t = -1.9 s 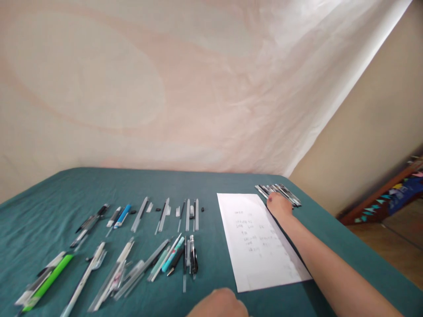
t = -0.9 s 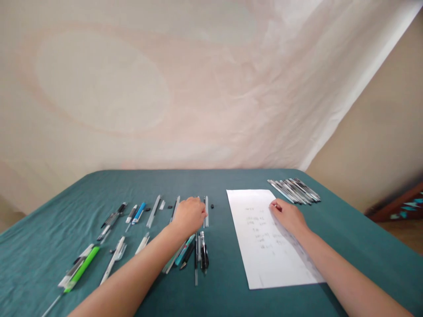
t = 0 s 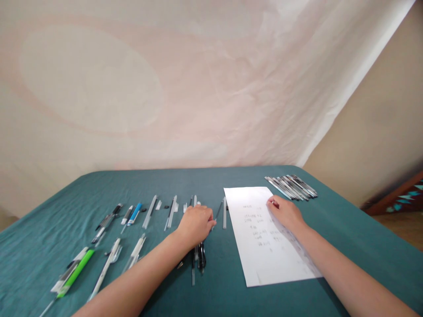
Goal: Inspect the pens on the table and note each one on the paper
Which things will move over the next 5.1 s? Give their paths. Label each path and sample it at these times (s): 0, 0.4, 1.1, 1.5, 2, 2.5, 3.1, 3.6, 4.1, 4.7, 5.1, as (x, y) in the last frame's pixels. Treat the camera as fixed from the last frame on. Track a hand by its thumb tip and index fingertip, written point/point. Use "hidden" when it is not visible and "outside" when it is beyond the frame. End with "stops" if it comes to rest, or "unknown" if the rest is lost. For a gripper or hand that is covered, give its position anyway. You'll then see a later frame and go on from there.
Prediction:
clear pen barrel: (225, 213) (225, 213) (225, 213) (221, 210) (222, 219) (213, 206) (223, 219) (217, 210) (225, 223) (228, 224) (228, 226)
thin black ink refill: (218, 210) (214, 210) (242, 216) (256, 202) (250, 201) (242, 207) (234, 219) hidden hidden hidden hidden
small black pen end plug: (228, 208) (228, 208) (228, 208) (228, 208) (228, 208) (228, 208) (246, 219) (260, 228) (249, 218) (247, 223) (246, 224)
left hand: (215, 222)/(210, 223) (211, 221)/(206, 222) (229, 235)/(229, 237) (215, 222)/(225, 222) (221, 219)/(227, 220) (217, 207)/(222, 207) (227, 218)/(233, 218) (222, 199)/(224, 202) (232, 223)/(237, 222) (233, 226)/(239, 226) (234, 225)/(241, 231)
right hand: (271, 204)/(269, 205) (271, 204)/(269, 205) (239, 221)/(238, 228) (256, 205)/(253, 210) (255, 206)/(249, 201) (257, 211)/(248, 208) (252, 219)/(243, 205) (263, 231)/(259, 230) (250, 221)/(248, 217) (247, 226)/(246, 223) (246, 227)/(246, 225)

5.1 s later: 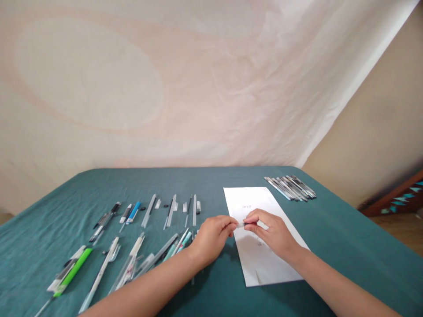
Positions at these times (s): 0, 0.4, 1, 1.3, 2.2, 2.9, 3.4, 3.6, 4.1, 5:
clear pen barrel: (228, 225) (227, 223) (226, 225) (227, 226) (231, 224) (236, 219) (238, 215) (237, 213) (240, 213) (231, 212)
small black pen end plug: (246, 224) (245, 222) (242, 224) (243, 225) (244, 224) (253, 218) (256, 214) (255, 214) (258, 214) (249, 220)
left hand: (234, 225)/(241, 230) (232, 222)/(236, 232) (232, 224)/(236, 231) (233, 226)/(237, 231) (234, 225)/(236, 220) (224, 214)/(226, 223) (223, 209)/(224, 220) (222, 209)/(223, 216) (223, 209)/(224, 215) (218, 200)/(220, 200)
right hand: (246, 226)/(245, 224) (247, 226)/(243, 223) (247, 227)/(245, 227) (247, 229)/(245, 229) (248, 225)/(250, 234) (255, 220)/(253, 223) (260, 217)/(256, 219) (259, 217)/(257, 222) (260, 216)/(257, 218) (251, 224)/(250, 227)

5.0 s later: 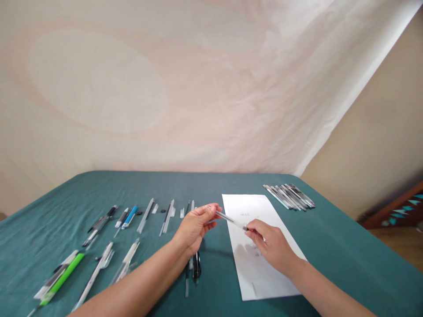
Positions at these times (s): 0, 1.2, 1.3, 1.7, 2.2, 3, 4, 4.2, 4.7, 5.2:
clear pen barrel: (230, 220) (228, 220) (229, 220) (247, 239) (281, 217) (271, 199) (269, 205) (265, 209) (264, 212) (263, 212)
small black pen end plug: (248, 229) hidden hidden (270, 255) (302, 228) hidden (288, 207) (282, 208) (279, 211) (277, 210)
left hand: (217, 208)/(219, 207) (219, 210)/(221, 211) (219, 210)/(222, 211) (230, 223)/(235, 226) (255, 273)/(267, 267) (251, 291)/(264, 285) (249, 291)/(261, 281) stops
right hand: (249, 233)/(249, 236) (247, 232)/(250, 245) (247, 231)/(250, 244) (244, 250)/(237, 226) (268, 210)/(259, 207) (257, 197)/(254, 198) (257, 203)/(253, 203) (252, 211)/(250, 211) (251, 212)/(249, 212) (251, 215)/(251, 217)

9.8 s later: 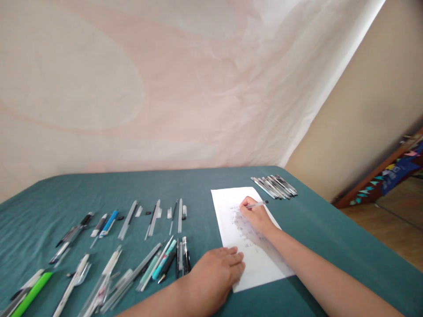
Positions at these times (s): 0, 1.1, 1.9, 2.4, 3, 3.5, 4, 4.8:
clear pen barrel: (254, 205) (254, 205) (255, 204) (255, 204) (258, 202) (252, 202) (243, 200) (224, 220)
small black pen end plug: (267, 202) (266, 201) (267, 200) (267, 199) (272, 206) (264, 213) hidden hidden
clear pen cap: (184, 210) (184, 210) (184, 210) (184, 210) (184, 210) (189, 215) (200, 212) (209, 220)
left hand: (238, 282)/(249, 271) (238, 282)/(249, 271) (239, 282)/(250, 269) (238, 281)/(250, 270) (208, 228)/(216, 226) (186, 213)/(193, 214) (197, 211)/(201, 211) (209, 219)/(211, 221)
right hand: (243, 208)/(242, 211) (245, 208)/(244, 211) (246, 207)/(245, 211) (245, 208)/(246, 211) (246, 200)/(245, 199) (246, 201)/(242, 195) (243, 204)/(240, 197) (231, 224)/(224, 220)

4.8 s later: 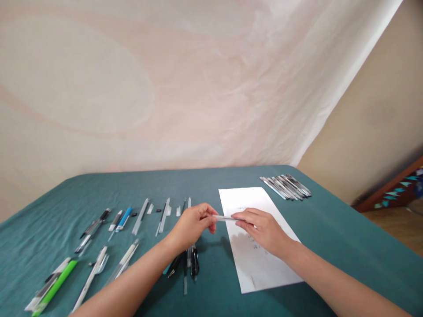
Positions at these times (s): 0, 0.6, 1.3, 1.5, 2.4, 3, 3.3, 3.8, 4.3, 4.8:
clear pen barrel: (231, 219) (234, 221) (235, 205) (267, 184) stops
clear pen cap: (217, 218) (221, 221) (219, 206) (256, 174) (259, 180) stops
clear pen barrel: (190, 204) (190, 204) (190, 204) (190, 204) (190, 204) (190, 204) (188, 217) (198, 217) (196, 226) (195, 217)
thin black ink refill: (182, 216) (182, 216) (182, 216) (182, 216) (182, 216) (184, 214) (187, 215) (197, 216) hidden hidden
small black pen end plug: (197, 225) (197, 225) (197, 225) (197, 225) (197, 225) (197, 225) (197, 225) (204, 225) (206, 224) (209, 221)
left hand: (217, 218)/(218, 220) (220, 220)/(218, 223) (214, 211)/(213, 207) (227, 247)/(235, 236) unknown
right hand: (239, 223)/(231, 219) (240, 225)/(231, 222) (254, 205)/(247, 201) (273, 193)/(272, 191) (273, 197)/(277, 202) (273, 199)/(274, 201) (274, 199)/(274, 201) (274, 199)/(274, 201) (273, 199)/(274, 200) (272, 197)/(271, 198)

